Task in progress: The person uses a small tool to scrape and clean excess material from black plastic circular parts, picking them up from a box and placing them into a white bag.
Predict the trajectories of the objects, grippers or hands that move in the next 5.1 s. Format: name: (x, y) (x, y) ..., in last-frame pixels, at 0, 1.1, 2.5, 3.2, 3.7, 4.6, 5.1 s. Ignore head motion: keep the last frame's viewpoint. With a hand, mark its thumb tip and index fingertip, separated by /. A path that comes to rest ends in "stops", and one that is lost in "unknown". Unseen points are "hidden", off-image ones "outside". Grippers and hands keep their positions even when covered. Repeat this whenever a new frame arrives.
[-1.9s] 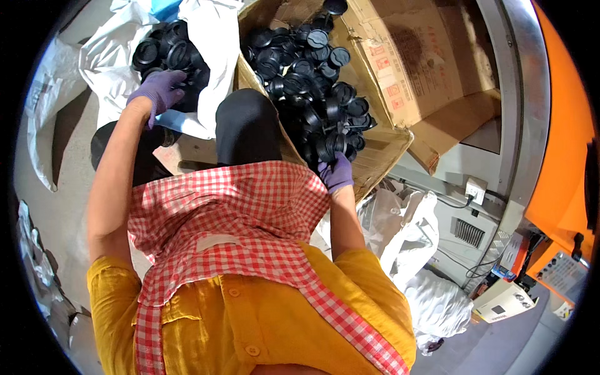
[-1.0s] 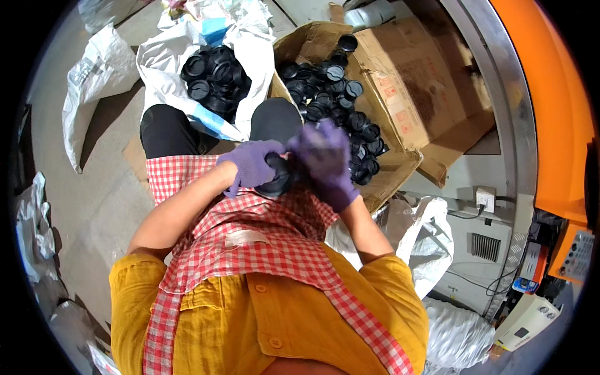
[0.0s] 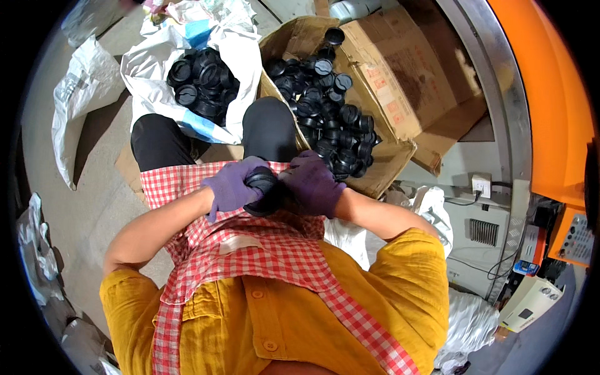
cluster of black plastic caps: (265, 190) (272, 163) (200, 84) hidden hidden hidden hidden
cluster of black plastic caps: hidden hidden hidden hidden (342, 132) (332, 133) (282, 128)
left hand: (262, 192)/(266, 169) (265, 178)/(280, 123) (211, 97)/(193, 69) (203, 100)/(201, 87) (203, 112)/(204, 98) (212, 113)/(211, 101) (283, 144)/(286, 120)
right hand: (282, 190)/(284, 183) (276, 134)/(270, 134) (345, 125)/(334, 151) (438, 227)/(442, 227) (333, 136)/(343, 138) (325, 143)/(334, 146) (297, 149)/(300, 147)

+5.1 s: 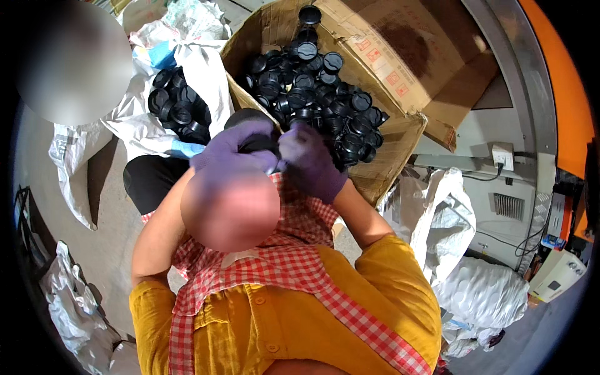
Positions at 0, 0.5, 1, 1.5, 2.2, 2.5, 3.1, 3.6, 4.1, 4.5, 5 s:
cluster of black plastic caps: (261, 142) (238, 256) (252, 196) (204, 160) hidden hidden hidden hidden hidden hidden hidden
cluster of black plastic caps: hidden hidden hidden hidden (329, 98) (259, 144) (232, 223) (236, 198) (273, 186) (192, 121) hidden
thin black pointed stick: hidden (278, 218) (309, 168) hidden hidden hidden (253, 222) (272, 171) (291, 138) hidden hidden
left hand: (264, 162)/(265, 129) (220, 239)/(238, 218) (216, 188)/(216, 164) (199, 154)/(195, 124) (230, 132)/(228, 114) (227, 152)/(232, 128) (208, 230)/(233, 208) (234, 202)/(246, 163) (265, 190)/(271, 153) (197, 134)/(181, 86) (202, 151)/(197, 132)
right hand: (284, 159)/(286, 156) (276, 264)/(275, 266) (264, 160)/(248, 157) (335, 120)/(332, 118) (322, 105)/(325, 104) (283, 158)/(282, 138) (255, 233)/(255, 224) (243, 174)/(237, 168) (273, 136)/(271, 131) (320, 120)/(324, 127) (318, 152)/(319, 149)

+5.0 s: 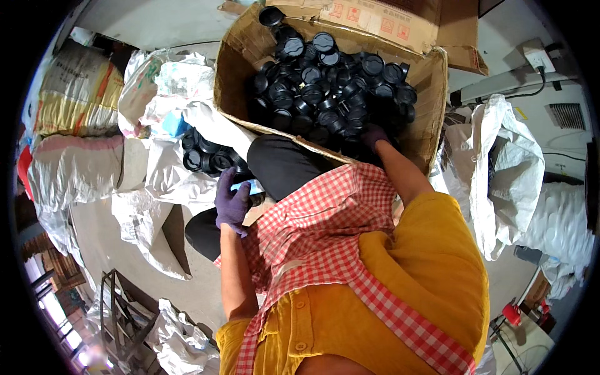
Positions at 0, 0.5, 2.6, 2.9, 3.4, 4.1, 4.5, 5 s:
cluster of black plastic caps: hidden hidden hidden hidden hidden hidden (353, 126) (271, 168)
thin black pointed stick: hidden hidden hidden (314, 207) (308, 164) hidden hidden hidden
left hand: (245, 185)/(235, 170) (203, 167)/(193, 160) (289, 227)/(293, 197) (283, 235)/(297, 227) (294, 227)/(276, 202) (241, 188)/(221, 169) (255, 188)/(238, 169) (283, 192)/(275, 171)
right hand: (362, 133)/(362, 128) (482, 101)/(486, 89) (306, 204)/(297, 191) (310, 228)/(311, 220) (267, 178)/(262, 180) (360, 125)/(368, 114) (358, 120)/(362, 118) (287, 172)/(280, 154)

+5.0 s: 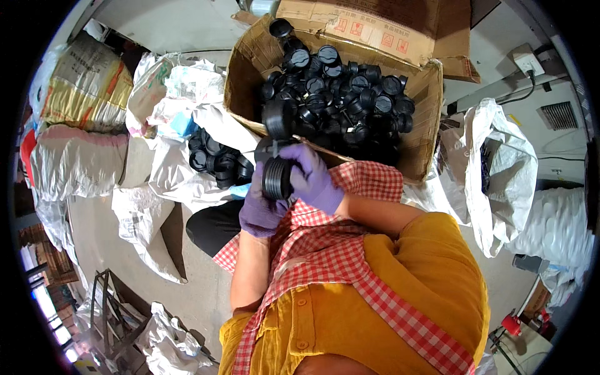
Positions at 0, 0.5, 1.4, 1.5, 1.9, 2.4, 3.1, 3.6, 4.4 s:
cluster of black plastic caps: (277, 164) (271, 223) (325, 213) (284, 221) (294, 192) hidden hidden hidden hidden
cluster of black plastic caps: hidden hidden hidden hidden hidden hidden (293, 136) (298, 151) (306, 261)
thin black pointed stick: hidden (300, 216) (310, 169) (312, 160) (303, 145) (311, 163) (322, 189) (319, 203) (312, 231)
left hand: (288, 187)/(281, 168) (271, 217)/(268, 202) (227, 249)/(226, 221) (251, 231)/(259, 195) (298, 199)/(286, 166) (246, 189)/(222, 164) (298, 168)/(293, 140) (288, 170)/(285, 146) (283, 257)/(293, 257)
right hand: (292, 169)/(287, 151) (290, 207)/(275, 200) (300, 197)/(293, 201) (288, 184)/(281, 189) (288, 145)/(282, 144) (365, 142)/(366, 140) (312, 175)/(302, 168) (325, 157)/(313, 137) (313, 264)/(310, 265)

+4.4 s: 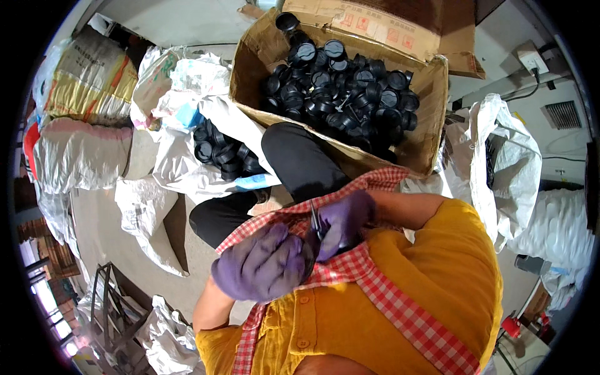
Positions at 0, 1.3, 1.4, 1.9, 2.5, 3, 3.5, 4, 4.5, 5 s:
cluster of black plastic caps: (309, 251) (258, 172) (219, 152) hidden hidden hidden hidden hidden hidden hidden
cluster of black plastic caps: hidden hidden hidden (307, 107) (276, 222) (157, 278) (295, 189) (219, 154) hidden hidden
cluster of black plastic caps: hidden hidden hidden hidden hidden hidden hidden (367, 125) (314, 122) (272, 199)
thin black pointed stick: (316, 221) hidden hidden hidden (302, 205) (344, 195) (312, 142) (308, 158) (305, 173) (301, 188)
left hand: (287, 246)/(297, 246) (264, 179)/(260, 153) (227, 157)/(205, 136) (254, 164)/(240, 143) (273, 226)/(272, 201) (154, 273)/(155, 256) (293, 194)/(284, 164) (222, 158)/(202, 135) (295, 158)/(275, 128) (272, 200)/(275, 181)
right hand: (317, 255)/(313, 256) (341, 97)/(337, 92) (349, 106)/(349, 109) (327, 106)/(324, 104) (303, 228)/(301, 212) (348, 225)/(349, 227) (287, 143)/(280, 134) (369, 122)/(372, 120) (345, 120)/(338, 121) (294, 194)/(277, 169)

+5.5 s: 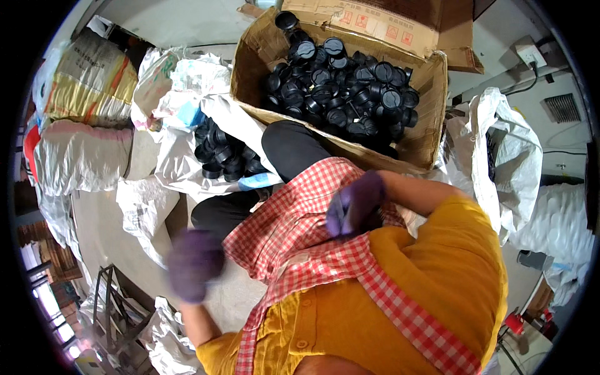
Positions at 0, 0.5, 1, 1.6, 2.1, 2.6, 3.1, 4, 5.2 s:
cluster of black plastic caps: (199, 255) (286, 189) (211, 155) hidden hidden hidden hidden hidden hidden
cluster of black plastic caps: hidden hidden hidden (350, 122) (291, 169) (289, 226) (229, 268) (286, 203) (208, 151)
thin black pointed stick: (339, 208) (312, 143) hidden hidden (321, 164) (298, 206) (298, 188) (300, 159) hidden
left hand: (196, 259)/(187, 240) (281, 189)/(276, 161) (216, 161)/(199, 142) (244, 180)/(232, 166) (280, 173)/(270, 143) (287, 224)/(293, 209) (227, 274)/(225, 259) (310, 217)/(311, 196) (201, 145)/(184, 151)
right hand: (347, 233)/(342, 236) (281, 147)/(281, 146) (344, 108)/(348, 106) (343, 119)/(343, 124) (305, 171)/(304, 161) (301, 218)/(296, 201) (330, 245)/(324, 246) (290, 154)/(287, 151) (474, 59)/(475, 52)

